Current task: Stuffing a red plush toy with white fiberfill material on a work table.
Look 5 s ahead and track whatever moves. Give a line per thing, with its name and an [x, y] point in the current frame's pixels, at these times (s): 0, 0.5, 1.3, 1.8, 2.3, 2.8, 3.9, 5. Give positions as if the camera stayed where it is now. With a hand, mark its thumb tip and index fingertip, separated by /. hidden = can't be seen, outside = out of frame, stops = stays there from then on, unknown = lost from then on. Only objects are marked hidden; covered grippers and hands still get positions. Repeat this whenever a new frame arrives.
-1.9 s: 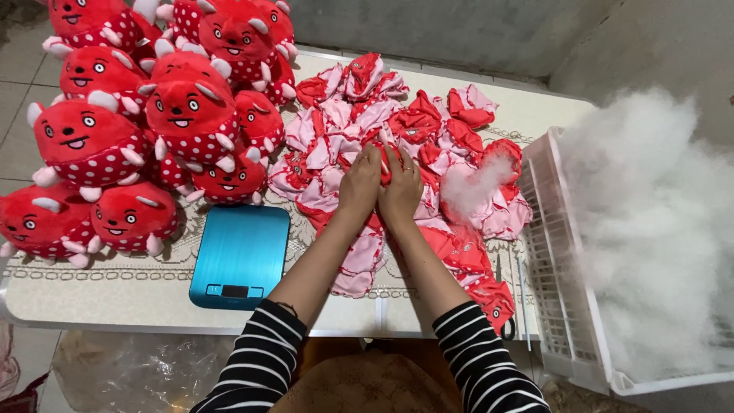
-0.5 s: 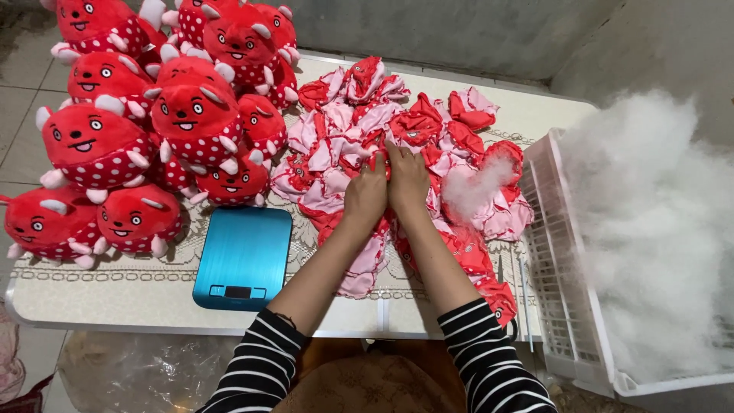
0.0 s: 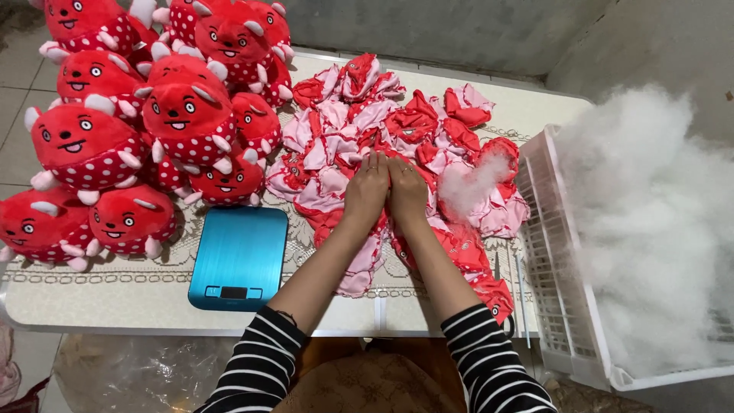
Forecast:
red polka-dot plush toy shell: [387, 172] [384, 164] [381, 162] [377, 155] [379, 164] [374, 172] [375, 160] [368, 171]
left hand: [379, 170]/[382, 154] [371, 160]/[374, 137] [371, 166]/[373, 134] [377, 168]/[381, 154] [366, 161]/[373, 140] [364, 171]/[365, 146] [368, 181]/[373, 153] [427, 175]/[427, 170]
right hand: [393, 176]/[386, 158] [385, 181]/[388, 151] [385, 163]/[386, 138] [380, 159]/[379, 134] [375, 178]/[381, 140] [379, 181]/[367, 144] [376, 186]/[374, 152] [439, 197]/[453, 173]

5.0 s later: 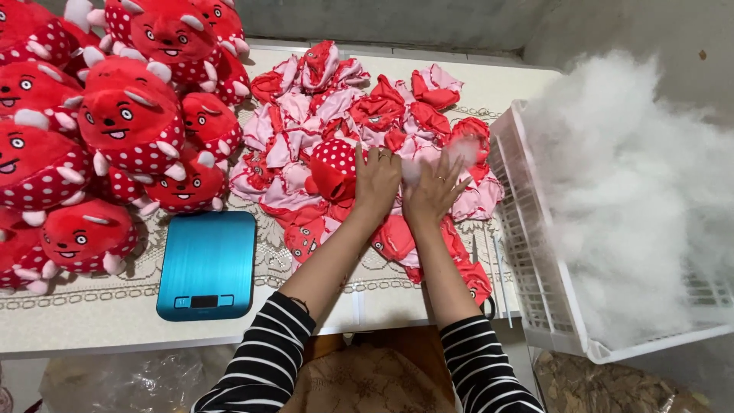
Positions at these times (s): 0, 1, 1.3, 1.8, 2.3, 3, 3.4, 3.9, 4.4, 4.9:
left hand: [395, 166]/[394, 161] [376, 154]/[365, 149] [363, 165]/[355, 156] [326, 178]/[327, 141] [337, 170]/[326, 137] [325, 165]/[320, 136] [344, 174]/[328, 140] [332, 175]/[330, 144] [340, 175]/[337, 149] [339, 176]/[333, 146]
right hand: [411, 187]/[423, 162] [399, 170]/[427, 147] [363, 175]/[363, 142] [339, 191]/[331, 177] [338, 174]/[338, 168] [340, 187]/[335, 176] [345, 160]/[342, 145] [347, 181]/[334, 137] [335, 154]/[336, 137] [344, 176]/[334, 144]

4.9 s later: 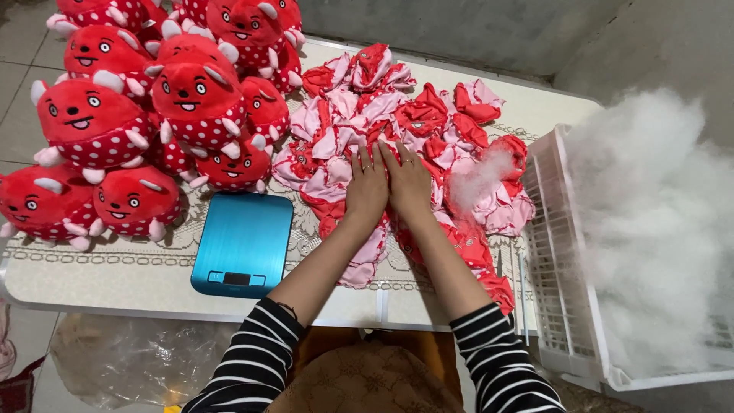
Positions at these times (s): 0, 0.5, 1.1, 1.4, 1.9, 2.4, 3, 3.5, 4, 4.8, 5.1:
left hand: [382, 173]/[381, 144] [381, 174]/[380, 148] [378, 174]/[378, 150] [387, 184]/[380, 149] [384, 173]/[381, 149] [392, 193]/[382, 153] [459, 191]/[473, 164] [459, 182]/[469, 168] [458, 177]/[467, 164] [462, 178]/[466, 168] [454, 176]/[459, 167]
right hand: [386, 175]/[382, 142] [378, 168]/[376, 139] [379, 155]/[385, 141] [391, 169]/[387, 155] [388, 170]/[386, 159] [394, 183]/[389, 158] [462, 184]/[477, 172] [466, 187]/[472, 175] [464, 187]/[474, 181] [468, 169]/[470, 148] [470, 170]/[472, 169]

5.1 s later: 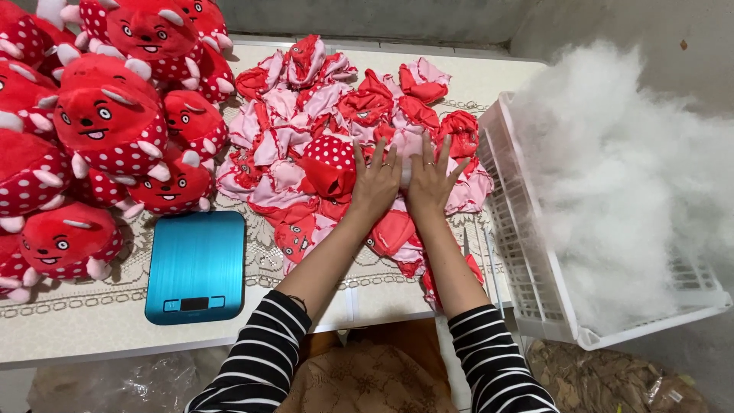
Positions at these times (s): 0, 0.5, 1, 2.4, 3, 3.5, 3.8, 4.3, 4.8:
red polka-dot plush toy shell: [330, 165] [330, 165] [330, 165] [330, 165] [314, 167] [324, 166] [326, 164] stops
small clump of white fiberfill: [408, 156] [419, 154] [411, 162] [443, 168] [431, 173] stops
left hand: [396, 166]/[399, 156] [386, 155]/[372, 150] [394, 166]/[404, 143] [383, 152]/[375, 155] [357, 167]/[348, 154] [327, 169]/[315, 138] [323, 167]/[313, 132] [329, 167]/[319, 137] [318, 159]/[312, 133]
right hand: [412, 157]/[414, 155] [402, 167]/[424, 157] [406, 178]/[407, 182] [431, 162]/[431, 149] [358, 165]/[362, 124] [328, 189]/[328, 180] [327, 193]/[333, 187] [330, 142]/[325, 127] [329, 184]/[326, 170]

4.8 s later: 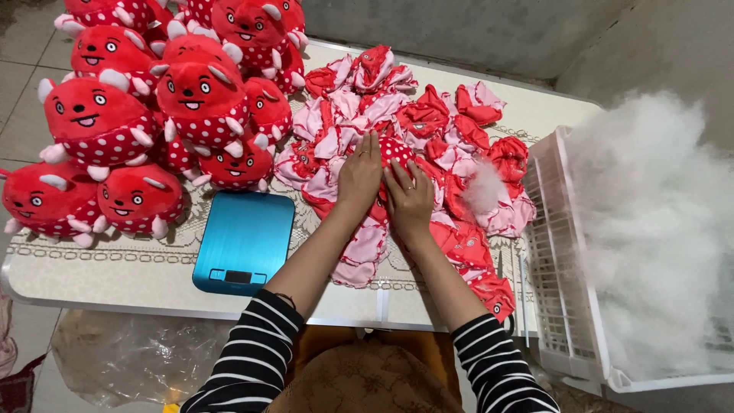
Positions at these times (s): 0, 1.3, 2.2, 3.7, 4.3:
left hand: [376, 158]/[376, 132] [383, 169]/[385, 146] [381, 167]/[382, 146] [381, 171]/[381, 150] [380, 175]/[384, 154]
right hand: [385, 183]/[385, 169] [387, 155]/[381, 133] [383, 150]/[392, 137] [384, 150]/[393, 159] [388, 158]/[392, 158]

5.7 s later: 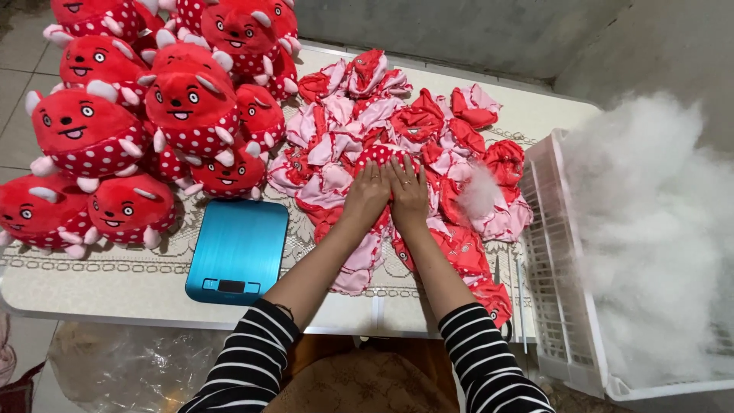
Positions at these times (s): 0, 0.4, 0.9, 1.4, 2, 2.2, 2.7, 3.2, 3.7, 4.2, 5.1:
red polka-dot plush toy shell: [384, 165] [388, 169] [388, 168] [387, 166] [392, 170] [390, 166] [388, 172] [405, 173] [389, 167] stops
small clump of white fiberfill: [477, 192] [477, 192] [477, 192] [477, 192] [477, 192] [477, 192] [477, 192] [477, 192] [463, 185] [449, 186] [435, 168]
left hand: [381, 179]/[384, 166] [378, 176]/[383, 165] [383, 184]/[384, 189] [380, 174]/[382, 165] [382, 169]/[386, 166] [383, 171]/[385, 162] [373, 187]/[377, 184] [404, 193]/[410, 152] [456, 187]/[474, 159] [445, 180]/[442, 179] [429, 163]/[437, 152]
right hand: [390, 184]/[387, 161] [387, 184]/[382, 177] [386, 187]/[388, 161] [395, 189]/[386, 169] [401, 186]/[391, 171] [392, 185]/[388, 169] [395, 186]/[387, 173] [406, 190]/[408, 175] [454, 189]/[452, 185] [454, 185]/[457, 179] [451, 175]/[466, 152]

